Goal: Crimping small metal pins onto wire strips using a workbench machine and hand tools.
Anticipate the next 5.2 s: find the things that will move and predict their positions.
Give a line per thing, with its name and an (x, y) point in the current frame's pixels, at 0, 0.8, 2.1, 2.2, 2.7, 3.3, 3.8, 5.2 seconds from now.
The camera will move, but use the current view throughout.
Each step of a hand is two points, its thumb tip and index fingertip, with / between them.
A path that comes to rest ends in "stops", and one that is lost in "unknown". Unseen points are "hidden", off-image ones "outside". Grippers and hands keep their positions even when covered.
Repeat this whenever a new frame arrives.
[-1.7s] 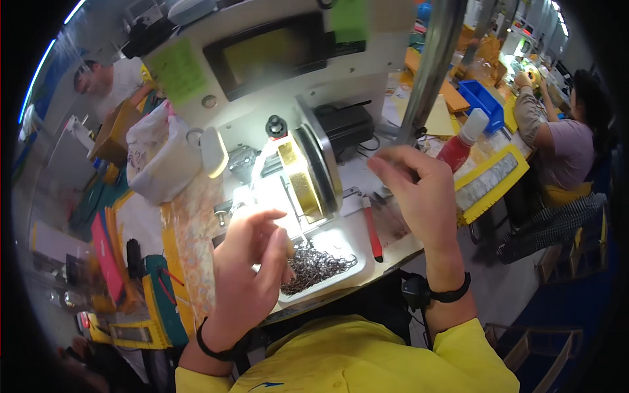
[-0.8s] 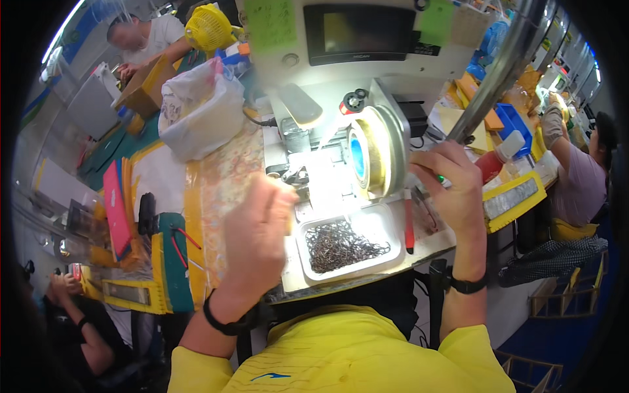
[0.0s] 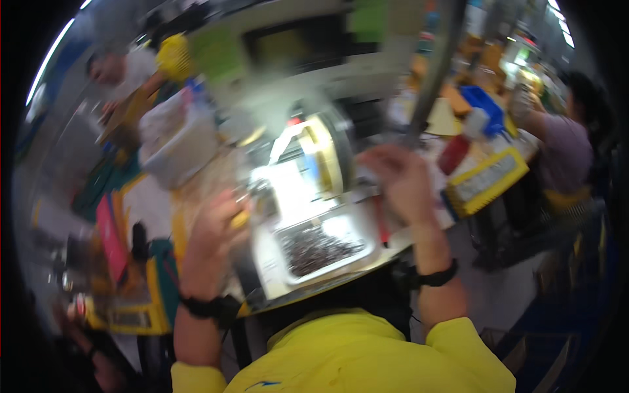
gold spool winding wheel: (322, 157) (322, 157) (322, 157) (322, 157) (322, 157) (311, 173) (316, 158) (316, 158)
small metal hook with line: hidden hidden (270, 175) (270, 175) hidden hidden (266, 195) (266, 193)
left hand: (236, 200)/(241, 201) (223, 203)/(233, 210) (262, 173)/(259, 172) (262, 172)/(259, 172) (242, 168)/(240, 173) (233, 177)/(231, 184) (258, 222)/(268, 233) (262, 203)/(263, 202)
right hand: (367, 161)/(369, 156) (421, 134)/(421, 137) (299, 271)/(298, 264) (302, 269)/(302, 263) (310, 98)/(319, 90) (288, 119)/(293, 117) (276, 203)/(265, 206) (315, 231)/(322, 230)

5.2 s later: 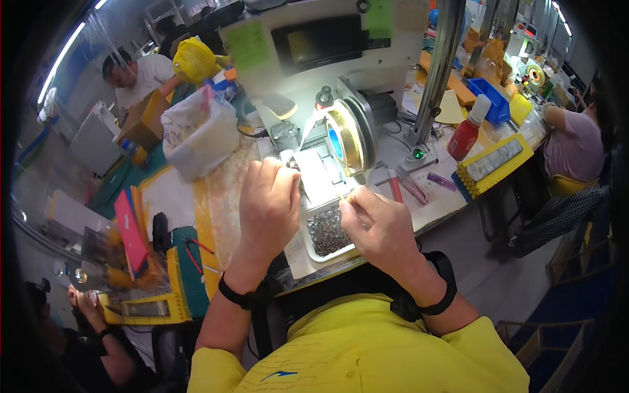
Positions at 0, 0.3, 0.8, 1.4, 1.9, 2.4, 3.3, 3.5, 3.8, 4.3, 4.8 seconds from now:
left hand: (294, 181)/(296, 178) (296, 183)/(297, 177) (293, 186)/(296, 178) (292, 184)/(296, 180) (254, 170)/(253, 170) (261, 176)/(263, 172) (252, 173)/(261, 156) (252, 172)/(261, 156) (256, 169)/(265, 154) (263, 173)/(269, 158) (268, 175)/(271, 160)
right hand: (344, 205)/(350, 205) (345, 204)/(350, 202) (440, 177)/(432, 161) (441, 193)/(434, 192) (439, 192)/(432, 192) (429, 186)/(425, 181) (414, 170)/(414, 170) (416, 172)/(416, 171) stops

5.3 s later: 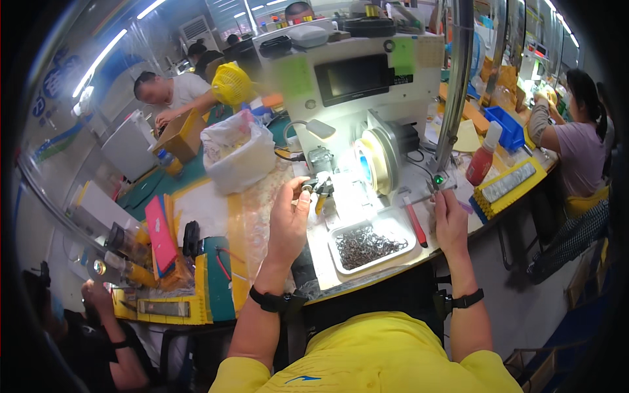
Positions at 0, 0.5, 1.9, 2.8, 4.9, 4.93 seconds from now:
white glue bottle: (491, 136) (491, 136) (491, 136) (491, 136) (504, 124) (511, 126)
pink thread snips: hidden hidden (341, 197) (427, 202) (427, 210) (427, 210)
left hand: (306, 196)/(307, 182) (306, 196)/(306, 182) (320, 193)/(320, 189) (259, 184)/(258, 169) (311, 189)/(313, 186) (312, 189)/(315, 186)
right hand: (440, 196)/(438, 199) (440, 196)/(438, 202) (351, 198)/(336, 211) (434, 195)/(443, 188) (504, 124)/(510, 126) (513, 120)/(518, 124)

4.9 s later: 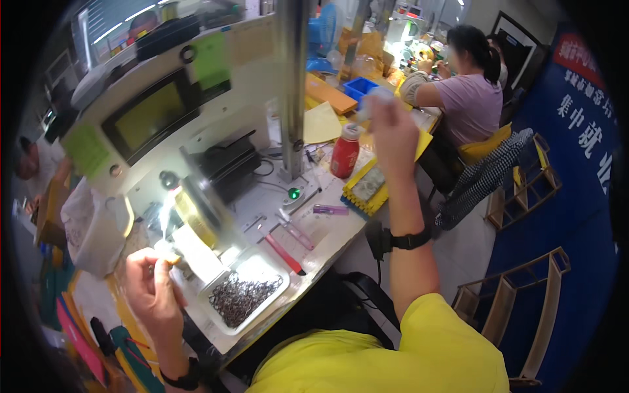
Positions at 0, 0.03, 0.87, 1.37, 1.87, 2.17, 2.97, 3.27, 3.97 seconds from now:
white glue bottle: (374, 103) (382, 105) (206, 201) (210, 196) (209, 194) (207, 193) (193, 310) stops
purple lighter: (331, 209) (331, 209) (331, 209) (331, 209) (331, 209) (331, 209) (331, 209) (321, 213) (236, 334)
small metal hook with line: (173, 259) (175, 259) (182, 256) (186, 254) (186, 255) (186, 256) (174, 258) (174, 256) (176, 251)
right hand: (373, 104)/(382, 103) (385, 98)/(393, 99) (184, 214)/(197, 189) (184, 214)/(198, 189) (184, 212)/(198, 189) (183, 213)/(196, 191) (286, 232)/(291, 226) (326, 216)/(328, 203) (245, 333)/(250, 332)

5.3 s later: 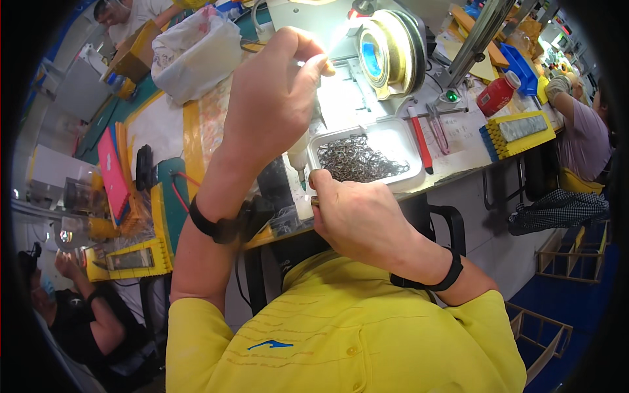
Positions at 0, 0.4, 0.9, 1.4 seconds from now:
right hand: (331, 203)/(328, 192) (320, 215)/(329, 186) (320, 211)/(327, 185) (331, 205)/(327, 187)

